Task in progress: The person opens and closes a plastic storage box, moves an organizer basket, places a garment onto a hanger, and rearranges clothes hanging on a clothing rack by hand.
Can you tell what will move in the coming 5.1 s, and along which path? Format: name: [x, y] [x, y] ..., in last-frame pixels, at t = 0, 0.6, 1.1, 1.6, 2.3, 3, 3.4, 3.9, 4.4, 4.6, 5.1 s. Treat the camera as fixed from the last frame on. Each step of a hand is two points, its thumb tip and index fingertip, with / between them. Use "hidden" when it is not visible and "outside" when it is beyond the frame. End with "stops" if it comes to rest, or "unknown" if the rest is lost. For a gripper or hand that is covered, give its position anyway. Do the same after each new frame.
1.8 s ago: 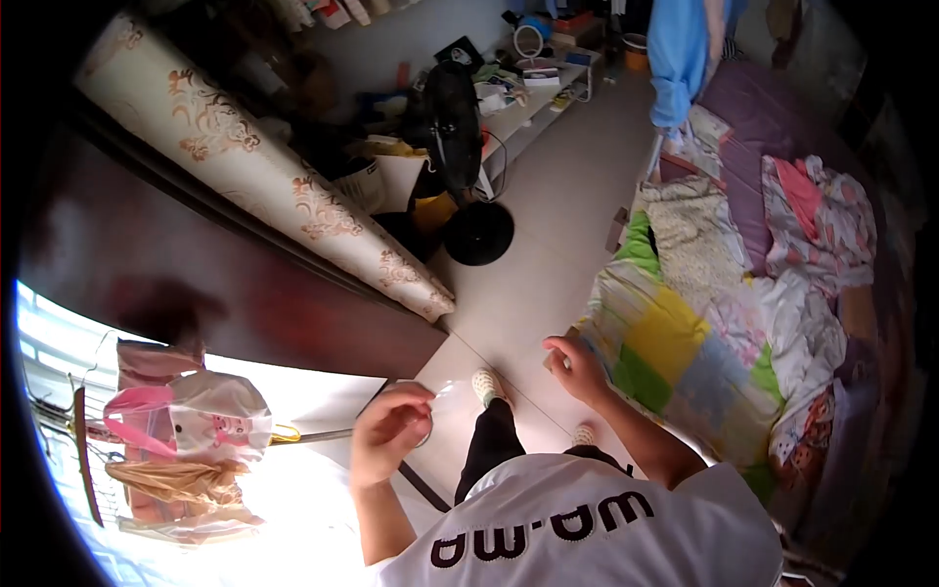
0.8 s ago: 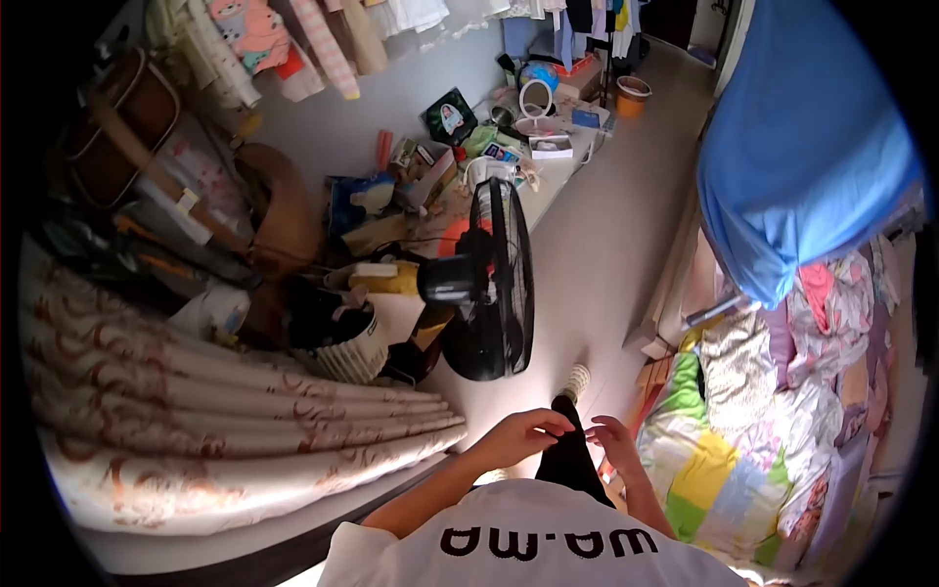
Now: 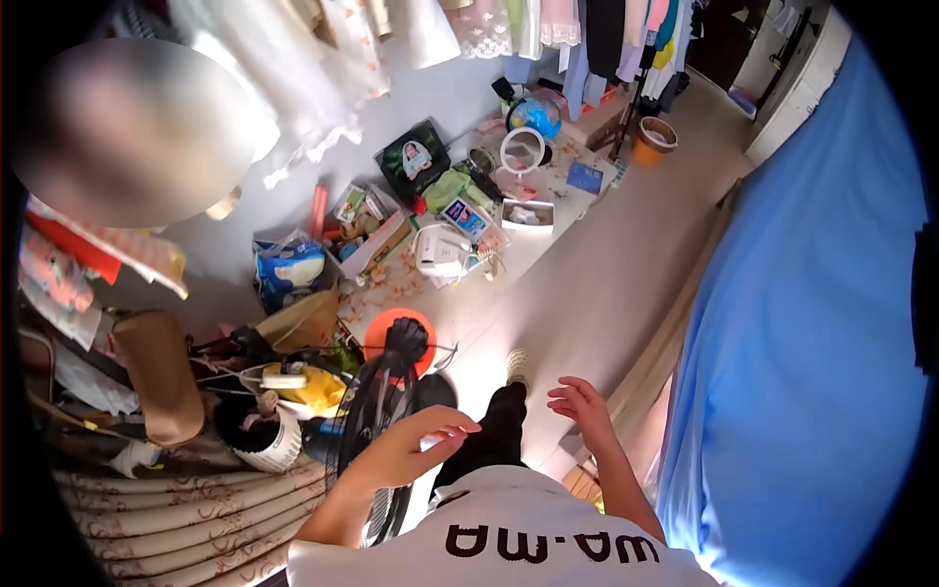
pale grey hanger: hidden hidden hidden hidden hidden hidden hidden hidden outside outside [709, 3]
left hand: [459, 444]/[473, 426] [591, 203]/[598, 204] [712, 153]/[715, 158] [709, 121]/[710, 126] [729, 95]/[730, 100] [740, 83]/[740, 86] [736, 65]/[736, 67] [703, 32]/[703, 30] outside outside [729, 38]/[727, 36]
right hand: [570, 387]/[561, 381] [640, 245]/[631, 246] [707, 181]/[699, 182] [710, 146]/[704, 148] [730, 126]/[725, 127] [742, 102]/[738, 103] [741, 82]/[738, 83] [724, 76]/[722, 78] [720, 78]/[717, 80] [723, 78]/[719, 80] [732, 31]/[722, 23]

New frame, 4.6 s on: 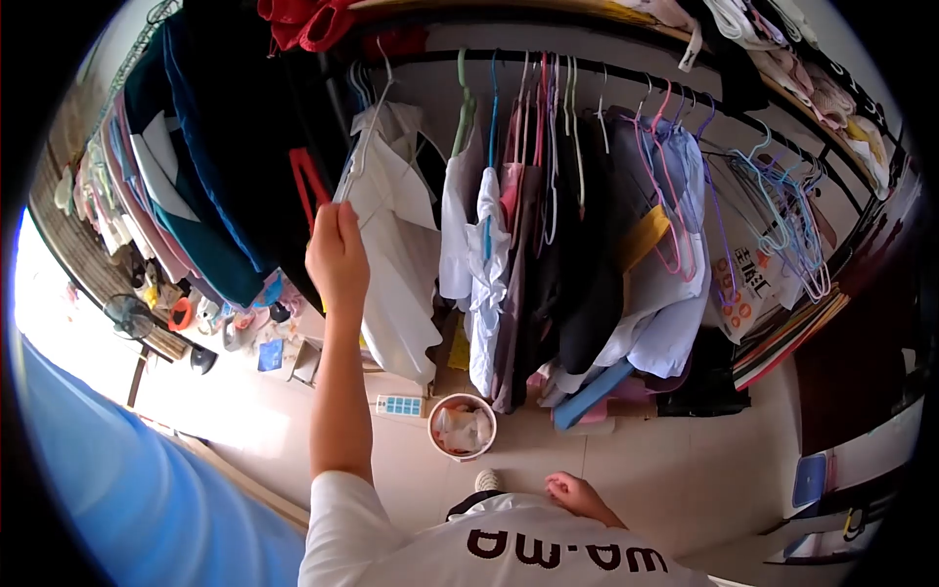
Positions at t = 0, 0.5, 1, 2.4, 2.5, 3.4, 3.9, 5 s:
pale grey hanger: [357, 154] [483, 258] [802, 307] [805, 225] [806, 227] hidden hidden hidden
pink and blue pair of hangers: [671, 188] [671, 188] [671, 188] [671, 188] [671, 188] [671, 188] [605, 177] [808, 311]
black garment on white hanger: [591, 279] [591, 279] [591, 279] [591, 279] [591, 279] [584, 297] [589, 305] [629, 254]
yellow-strapped garment on pink hanger: [643, 238] [643, 238] [643, 238] [643, 238] [643, 238] [610, 234] [618, 223] [645, 221]
grey-blue garment on purple hanger: hidden hidden hidden hidden hidden [704, 263] [697, 243] [697, 243]
light blue shirt on hanger: [678, 271] [678, 271] [678, 271] [678, 271] [678, 271] [712, 287] [717, 271] [717, 271]
left hand: [348, 211]/[350, 219] [526, 447]/[524, 435] [628, 449]/[649, 438] [652, 395]/[661, 383] [646, 392]/[656, 380] [615, 246]/[630, 238] [624, 248]/[642, 237] [610, 247]/[626, 217]
right hand: [549, 488]/[546, 480] [502, 443]/[506, 379] [774, 436]/[761, 413] [798, 273]/[802, 255] [801, 282]/[809, 266] [676, 199]/[683, 193] [616, 156]/[638, 138] [838, 364]/[835, 353]

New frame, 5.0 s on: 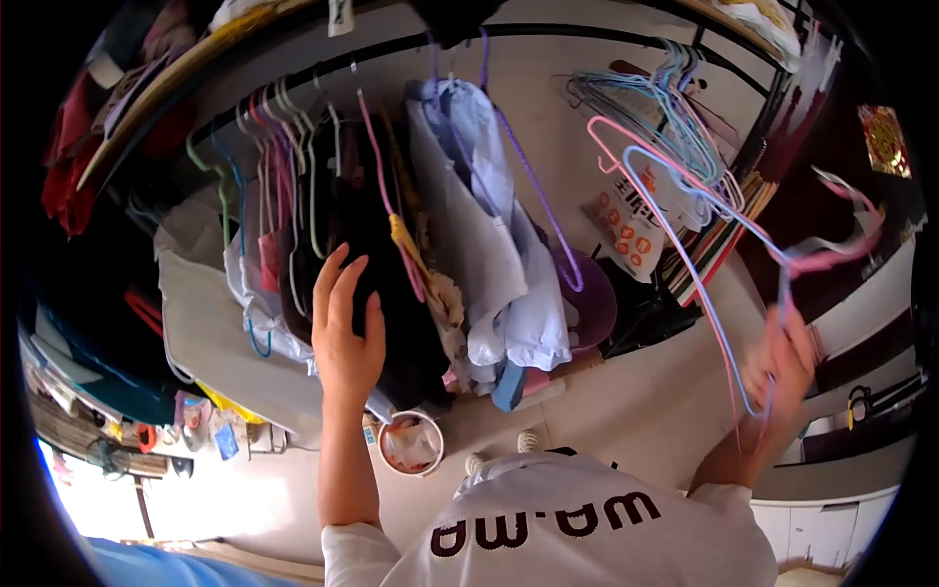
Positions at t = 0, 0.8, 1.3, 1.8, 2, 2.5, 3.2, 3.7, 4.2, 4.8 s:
pink and blue pair of hangers: [712, 257] [645, 144] [657, 119] hidden hidden hidden hidden hidden hidden hidden
purple and white pair of hangers: [291, 213] [291, 213] [291, 213] [291, 213] [291, 213] [291, 213] [311, 213] [357, 219] [395, 213] [357, 199]
black garment on red hanger: hidden hidden hidden hidden [249, 276] [249, 276] [297, 259] [326, 280] [371, 273] [357, 249]
black garment on pale pink hanger: hidden hidden hidden hidden [337, 284] [359, 288] [403, 255] stops
black garment on green hanger: hidden [327, 277] [327, 277] [327, 277] [355, 271] [419, 285] hidden hidden hidden hidden
black garment on white hanger: [389, 301] [389, 301] [389, 301] [426, 285] [421, 304] [475, 304] [492, 310] stops
yellow-strapped garment on pink hanger: [406, 247] [406, 247] [406, 247] [467, 241] [424, 247] hidden hidden hidden hidden hidden
left hand: [368, 297]/[363, 260] [341, 390]/[332, 362] [385, 348]/[354, 309] [401, 333]/[398, 307] [355, 327]/[315, 309] [370, 334]/[354, 320] [399, 358]/[401, 347] [405, 378]/[408, 367] [410, 369]/[414, 357] [395, 338]/[392, 326]
right hand: [773, 328]/[765, 314] [633, 105]/[622, 106] [622, 124]/[616, 96] [378, 210]/[356, 212] [344, 206]/[335, 205] [354, 226]/[328, 232] [282, 197]/[295, 201] [311, 166]/[313, 188] [346, 156]/[347, 178] [321, 158]/[319, 177]

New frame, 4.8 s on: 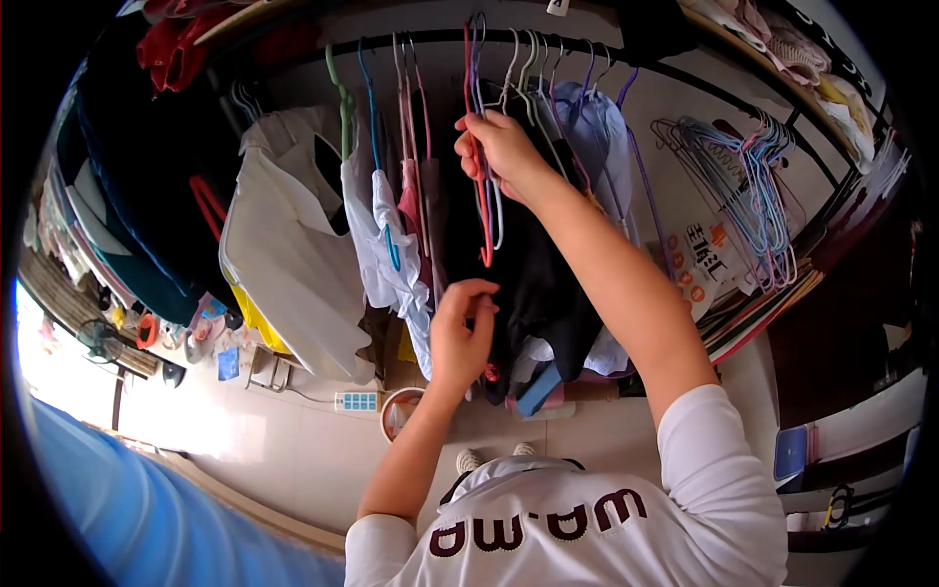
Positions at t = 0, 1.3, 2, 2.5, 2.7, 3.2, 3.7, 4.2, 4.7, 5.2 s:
purple and white pair of hangers: [490, 161] [776, 288] [733, 208] [738, 191] hidden hidden hidden hidden hidden hidden
black garment on red hanger: [481, 205] [437, 191] [472, 211] stops
pale pink hanger: hidden hidden hidden hidden [410, 169] [410, 169] [410, 169] [410, 169] [410, 169] [364, 177]
white top on green hanger: [357, 205] [357, 205] [357, 205] [357, 205] [357, 205] [335, 211] [291, 208] [291, 208] hidden hidden
white garment on blue hanger: [398, 257] [398, 257] [398, 257] [398, 257] [398, 257] [398, 257] [379, 262] [324, 270] [276, 254] [276, 254]
pink dress on hanger: [409, 203] [409, 203] [409, 203] [409, 203] [409, 203] [409, 203] [409, 203] [409, 203] [352, 237] [326, 210]
left hand: [486, 300]/[488, 288] [407, 253]/[395, 229] [380, 307]/[367, 284] [354, 322]/[341, 301] [344, 293]/[332, 275] [310, 176]/[318, 153] [376, 145]/[375, 116] [322, 144]/[317, 120] [312, 147]/[316, 122] [374, 151]/[376, 157]
right hand: [469, 113]/[459, 129] [818, 380]/[804, 381] [727, 170]/[715, 173] [749, 202]/[744, 178] [753, 204]/[749, 185] [741, 211]/[735, 197] [759, 249]/[754, 235] [785, 287]/[782, 271] [777, 291]/[773, 276] [765, 280]/[760, 263]

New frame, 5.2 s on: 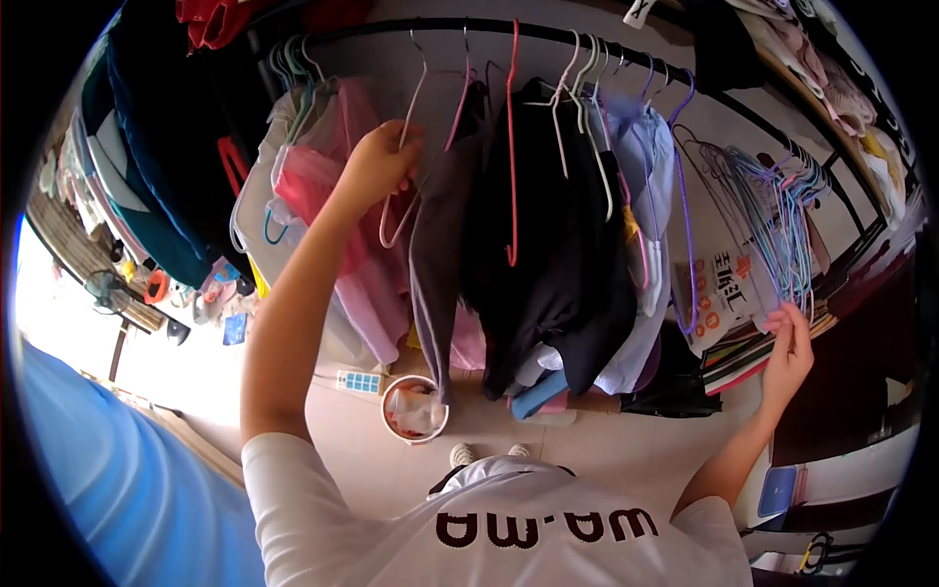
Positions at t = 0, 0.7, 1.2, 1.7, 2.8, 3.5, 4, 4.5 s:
black garment on red hanger: [508, 220] [508, 220] [508, 220] [508, 220] [508, 220] [404, 219] [382, 202] [382, 202]
pale pink hanger: [403, 161] [459, 308] [780, 284] [759, 217] [758, 237] stops
brown garment on pink hanger: [440, 249] [440, 249] [440, 249] [440, 249] [361, 209] [364, 294] [364, 294] hidden
black garment on pale pink hanger: [555, 242] [555, 242] [555, 242] [555, 242] [555, 242] [555, 242] [556, 249] [451, 272]
left hand: [415, 135]/[416, 141] [624, 348]/[628, 316] [616, 399]/[654, 375] [524, 315]/[553, 291] [479, 182]/[481, 159] [359, 165]/[373, 152] [527, 179]/[560, 169] [485, 141]/[525, 126]
right hand: [786, 322]/[784, 304] [625, 381]/[617, 357] [800, 405]/[791, 396] [770, 270]/[767, 263] [781, 344]/[785, 327] [760, 350]/[761, 333] [755, 344]/[756, 327] [760, 366]/[761, 350]

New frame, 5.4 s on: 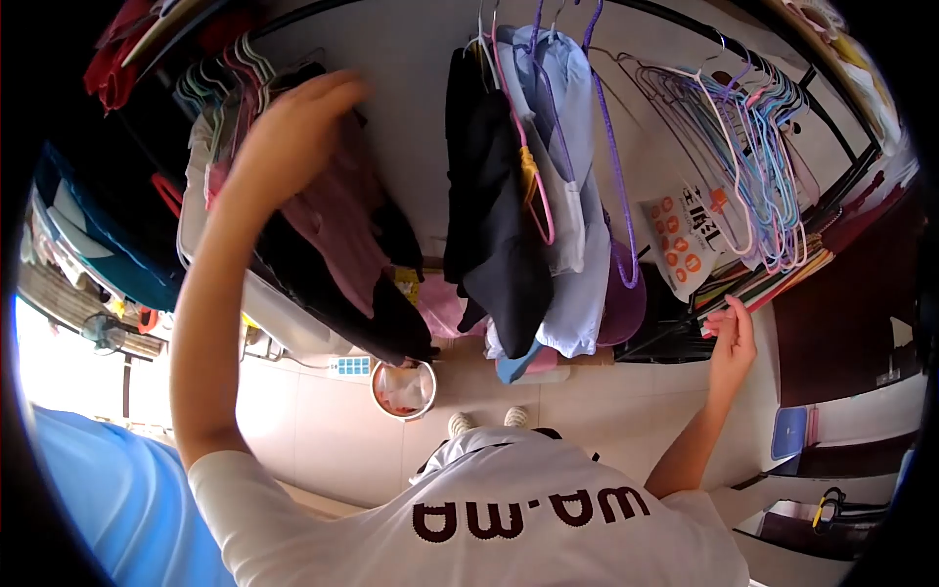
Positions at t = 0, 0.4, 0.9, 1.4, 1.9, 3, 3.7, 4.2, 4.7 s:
pink shorts on green hanger: [335, 220] [335, 220] hidden hidden hidden [238, 118] [235, 248] [197, 434] [166, 482]
black garment on green hanger: [315, 147] [296, 138] hidden hidden hidden hidden hidden hidden hidden
black garment on white hanger: [499, 242] [484, 240] [324, 259] [337, 286] [337, 286] [337, 286] [337, 286] [337, 286] hidden
yellow-strapped garment on pink hanger: [530, 176] [492, 166] [365, 217] [323, 185] [323, 185] [323, 185] [323, 185] [323, 185] hidden
grey-blue garment on purple hanger: [562, 205] [562, 205] [562, 205] [514, 224] [408, 223] [379, 228] [379, 228] [379, 228] hidden
light blue shirt on hanger: [584, 220] [584, 220] [584, 220] [584, 220] [548, 210] [419, 215] stops
dark jeans on purple hanger: [616, 183] [616, 183] [616, 183] [616, 183] [594, 161] [436, 156] [436, 156] hidden hidden
left hand: [324, 118]/[362, 88] [454, 108]/[489, 93] [288, 127]/[312, 111] [492, 137]/[488, 116] [323, 159]/[360, 116] [247, 148]/[235, 147] [137, 294]/[151, 329] [115, 530]/[137, 546] [139, 495]/[151, 499]
right hand: [730, 312]/[728, 296] [729, 318]/[727, 301] [733, 324]/[731, 307] [669, 286]/[671, 261] [588, 237]/[599, 189] [496, 226]/[492, 181] [503, 274]/[489, 244] [265, 426]/[245, 420] [135, 459]/[131, 449]

